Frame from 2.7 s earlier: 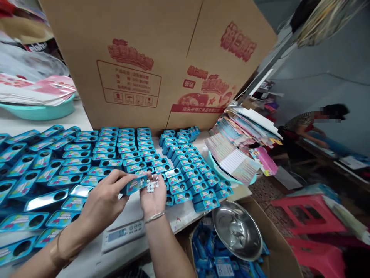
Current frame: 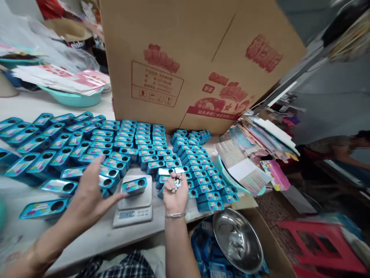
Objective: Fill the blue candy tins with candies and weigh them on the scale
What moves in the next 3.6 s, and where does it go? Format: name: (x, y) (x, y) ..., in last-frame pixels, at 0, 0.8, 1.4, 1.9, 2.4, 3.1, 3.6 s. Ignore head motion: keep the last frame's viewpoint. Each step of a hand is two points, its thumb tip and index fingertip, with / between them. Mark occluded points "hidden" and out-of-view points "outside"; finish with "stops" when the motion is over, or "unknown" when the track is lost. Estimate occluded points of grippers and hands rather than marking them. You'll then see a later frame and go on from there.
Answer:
blue candy tin: (134, 186) (134, 186) (137, 184) (146, 173) (149, 167) (142, 171) (139, 183)
handful of small white candies: (176, 183) (157, 171) (162, 176) (159, 178) (151, 171) (161, 173) (172, 173)
left hand: (124, 190)/(107, 159) (112, 196)/(105, 172) (133, 190)/(137, 180) (135, 174)/(146, 170) (142, 165)/(147, 167) (142, 175)/(142, 165) (135, 188)/(135, 164)
right hand: (181, 172)/(179, 178) (163, 159)/(160, 165) (170, 164)/(167, 168) (167, 168)/(164, 171) (160, 163)/(158, 164) (169, 165)/(167, 167) (177, 163)/(175, 168)

